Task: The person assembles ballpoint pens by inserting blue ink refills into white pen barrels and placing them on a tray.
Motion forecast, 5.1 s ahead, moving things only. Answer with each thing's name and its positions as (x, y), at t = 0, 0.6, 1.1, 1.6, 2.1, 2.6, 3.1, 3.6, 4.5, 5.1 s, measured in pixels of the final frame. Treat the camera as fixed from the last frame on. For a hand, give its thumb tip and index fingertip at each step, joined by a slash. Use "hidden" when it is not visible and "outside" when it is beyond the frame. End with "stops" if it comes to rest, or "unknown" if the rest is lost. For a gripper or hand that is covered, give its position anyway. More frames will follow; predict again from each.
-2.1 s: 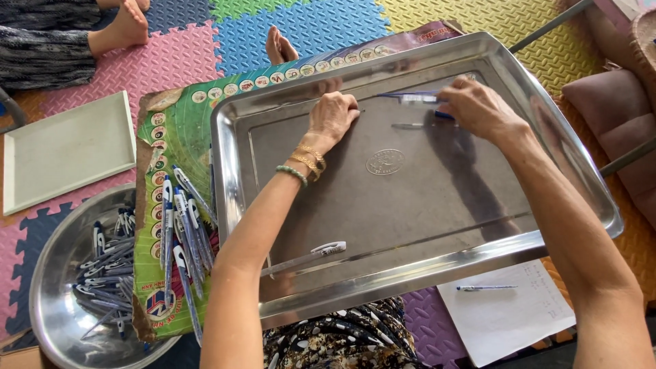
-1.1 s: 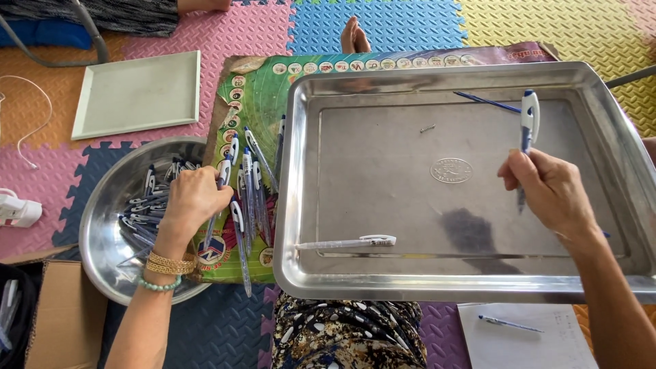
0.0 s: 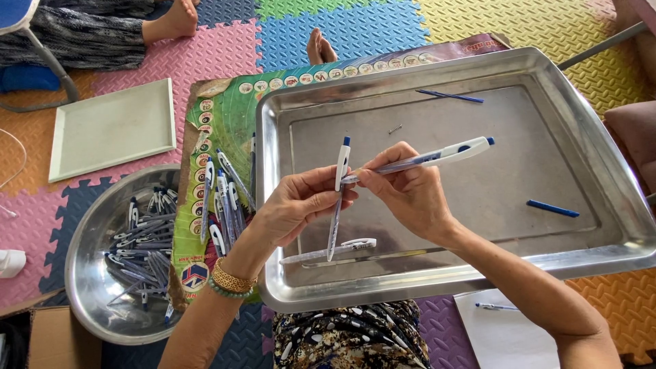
white and blue ballpoint pen: (418, 161) (374, 244) (404, 120) (551, 116) (576, 138) (425, 160) (419, 166) (423, 141) (454, 99) (484, 115)
clear pen with white clip: (338, 200) (342, 192) (348, 212) (305, 204) (330, 175) (340, 177) (327, 234) stops
blue plastic pen plunger: hidden hidden (371, 168) (530, 164) (568, 180) (568, 180) (568, 180) (568, 180) (458, 108) (544, 209)
thin blue ink refill: hidden hidden hidden hidden (389, 185) (418, 183) (425, 172) (428, 149) (469, 135) (497, 126)
left hand: (338, 196)/(348, 168) (345, 190)/(345, 163) (356, 213)/(367, 186) (326, 211)/(326, 213) (337, 178)/(345, 192) (338, 188)/(356, 183) (348, 227)/(350, 203) (410, 159)/(401, 150) (405, 113)/(410, 106) (333, 257)/(345, 226)
right hand: (363, 179)/(365, 168) (350, 202)/(349, 207) (380, 150)/(383, 160) (540, 137)/(563, 155) (576, 150)/(589, 162) (416, 187)/(419, 182) (426, 176)/(430, 167) (428, 155)/(438, 147) (457, 110)/(461, 104) (491, 134)/(495, 126)

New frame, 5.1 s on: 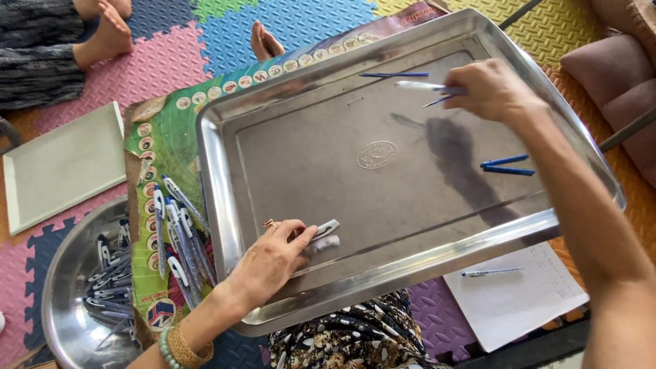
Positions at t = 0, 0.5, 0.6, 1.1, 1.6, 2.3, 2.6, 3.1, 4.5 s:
white and blue ballpoint pen: (435, 88) (430, 75) (452, 81) (551, 107) (554, 154) (404, 207) (399, 199) (404, 228) (394, 160)
empty clear pen barrel with white clip: (299, 254) (259, 117) (258, 123) (257, 137) stops
clear pen with white clip: (299, 243) (260, 110) (259, 114) (258, 129) stops
clear pen with white clip: (160, 230) (160, 230) (160, 230) (160, 230) (123, 236) (317, 239) (320, 237) (317, 236) (293, 183)
thin blue ink refill: (449, 97) (398, 82) stops
left hand: (308, 262)/(314, 228) (266, 115)/(273, 102) (265, 126)/(261, 102) (165, 265)/(149, 257) (143, 250)/(131, 231) (321, 252)/(325, 211) (324, 250)/(322, 208) (323, 245)/(323, 208) (298, 191)/(315, 184)
right hand: (445, 106)/(447, 97) (428, 94)/(440, 73) (451, 96)/(465, 86) (551, 107)/(543, 103) (546, 123)/(520, 131) (333, 228)/(341, 216) (332, 225)/(337, 216) (343, 221)/(343, 219) (393, 181)/(389, 172)

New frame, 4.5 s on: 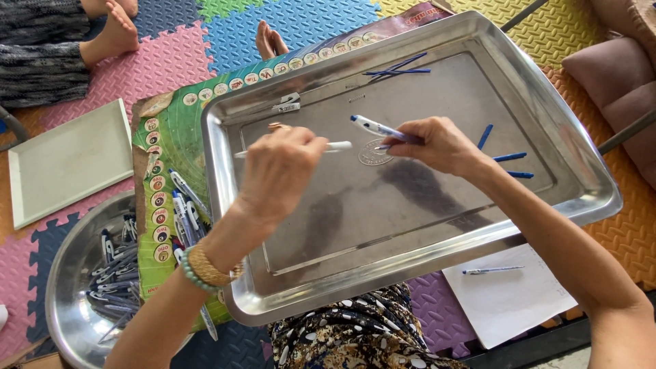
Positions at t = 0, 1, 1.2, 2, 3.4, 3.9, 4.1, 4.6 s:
white and blue ballpoint pen: (392, 133) (350, 102) (351, 97) (410, 52) (377, 150) (377, 161) (360, 244) (363, 120)
clear pen with white clip: (294, 151) (264, 135) stops
clear pen with white clip: (196, 291) (196, 291) (196, 291) (176, 298) (300, 196) (302, 200) (303, 200) (316, 213)
thin blue ink refill: (400, 146) hidden hidden (434, 80) stops
left hand: (299, 160)/(315, 152) (183, 236)/(165, 213) (184, 251)/(165, 230) (173, 263)/(163, 240) (315, 200)/(305, 162) (317, 201)/(306, 167) (313, 196)/(304, 166) (331, 208)/(332, 172)
right hand: (391, 154)/(387, 146) (368, 106)/(358, 93) (369, 103)/(362, 91) (418, 64)/(435, 69) (321, 180)/(324, 170) (315, 184)/(319, 176) (317, 203)/(315, 205) (342, 146)/(341, 154)

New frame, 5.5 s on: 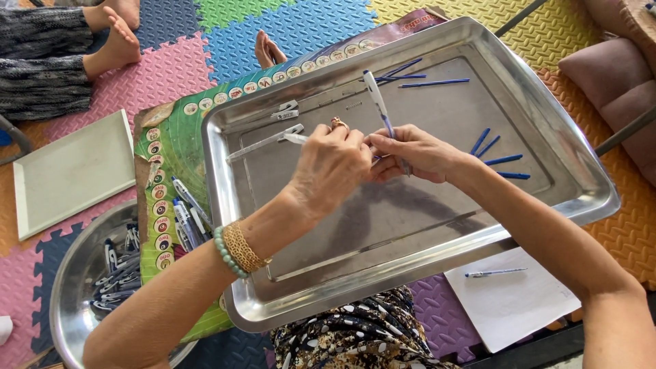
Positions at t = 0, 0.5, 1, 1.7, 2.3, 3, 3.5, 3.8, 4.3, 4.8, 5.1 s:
white and blue ballpoint pen: (385, 121) (417, 99) (437, 72) (346, 90) (403, 105) (405, 150) (379, 173) (375, 173) (360, 130) (411, 62) (485, 94)
clear pen with white clip: (328, 147) (261, 157) (265, 159) (263, 158) stops
clear pen with white clip: hidden hidden hidden hidden (195, 246) (248, 213) (302, 210) (304, 209) (307, 216) (315, 242) (304, 242)
blue plastic pen plunger: hidden hidden hidden hidden hidden hidden hidden hidden hidden (365, 120) (470, 150)
thin blue ink refill: (377, 157) (385, 129) (412, 93) stops
thin blue ink refill: hidden hidden hidden hidden hidden hidden hidden hidden hidden (346, 164) (329, 168)
left hand: (349, 155)/(356, 153) (262, 156)/(280, 156) (278, 158)/(288, 150) (264, 157)/(263, 135) (198, 238)/(177, 226) (248, 218)/(255, 191) (303, 213)/(314, 185) (307, 211)/(313, 184) (311, 216)/(319, 190) (321, 235)/(330, 186) (308, 233)/(323, 184)
right hand: (373, 140)/(362, 152) (410, 126)/(409, 124) (432, 89)/(434, 83) (350, 107)/(355, 101) (386, 117)/(386, 142) (346, 166)/(346, 180) (320, 191)/(321, 183) (317, 193)/(318, 185) (330, 157)/(325, 152) (397, 80)/(389, 96) (476, 114)/(483, 125)

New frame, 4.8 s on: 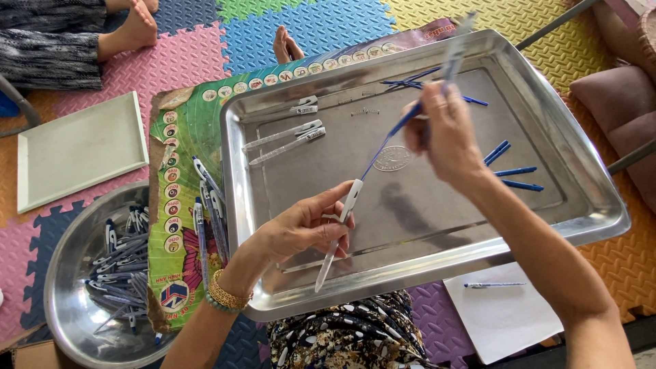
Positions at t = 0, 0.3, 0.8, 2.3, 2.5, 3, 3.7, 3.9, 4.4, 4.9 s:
white and blue ballpoint pen: (451, 67) (515, 106) (424, 88) (328, 145) (358, 156) (462, 185) (444, 143) (398, 156) (388, 160) (356, 232)
clear pen with white clip: (338, 236) (327, 235) (339, 209) (288, 149) stops
clear pen with white clip: hidden hidden hidden hidden (211, 191) (213, 195) (268, 188) (305, 195) (317, 195) (313, 197)
blue plastic pen plunger: (519, 186) (519, 186) (519, 186) (519, 186) (519, 186) (480, 200) (475, 193) stops
blue plastic pen plunger: (406, 118) (498, 159) hidden hidden hidden hidden (519, 189) stops
thin blue ink refill: (372, 162) (355, 165) (394, 135) (427, 96) stops
left hand: (344, 229)/(355, 182) (333, 226)/(348, 180) (345, 204)/(358, 166) (260, 160)/(257, 144) (218, 188)/(207, 171) (215, 180)/(195, 159) (274, 190)/(271, 163) (311, 198)/(312, 172) (327, 201)/(324, 170) (324, 194)/(320, 168)
right hand: (435, 83)/(424, 98) (504, 125)/(509, 136) (408, 110)/(404, 121) (341, 140)/(328, 139) (375, 149)/(366, 147) (472, 198)/(471, 191) (405, 150)/(385, 176) (346, 177)/(351, 177) (329, 182)/(341, 174) (327, 195)/(329, 199)

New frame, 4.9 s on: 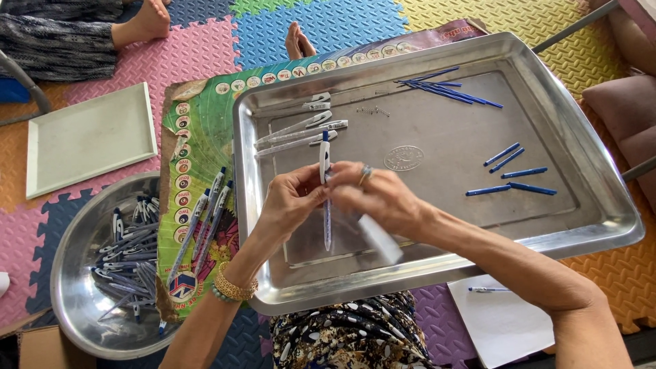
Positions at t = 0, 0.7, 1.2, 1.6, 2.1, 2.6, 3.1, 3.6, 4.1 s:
white and blue ballpoint pen: (369, 228) (532, 60) (449, 129) (443, 127) (444, 107) (488, 80) (510, 93) (504, 103) (431, 164)
clear pen with white clip: (326, 192) (333, 218) (349, 165) (322, 155) (297, 158) (292, 158) stops
clear pen with white clip: (208, 212) (208, 212) (208, 212) (208, 212) (208, 212) (208, 212) (202, 218) (205, 219) (294, 199)
blue plastic pen plunger: hidden (466, 115) (515, 195) stops
thin blue ink refill: hidden hidden hidden (397, 153) (407, 137) (445, 113) stops
left hand: (338, 189)/(334, 162) (345, 213)/(350, 173) (355, 169)/(375, 167) (319, 161)/(341, 155) (350, 160)/(348, 134) (328, 127)/(328, 106) (218, 208)/(210, 188) (217, 201)/(211, 201) (295, 194)/(301, 156)
right hand: (341, 190)/(343, 194) (487, 88)/(480, 108) (428, 151)/(411, 156) (420, 151)/(415, 156) (428, 134)/(425, 131) (481, 90)/(479, 89) (483, 105)/(471, 116) (477, 113)/(459, 143) (363, 179)/(363, 170)

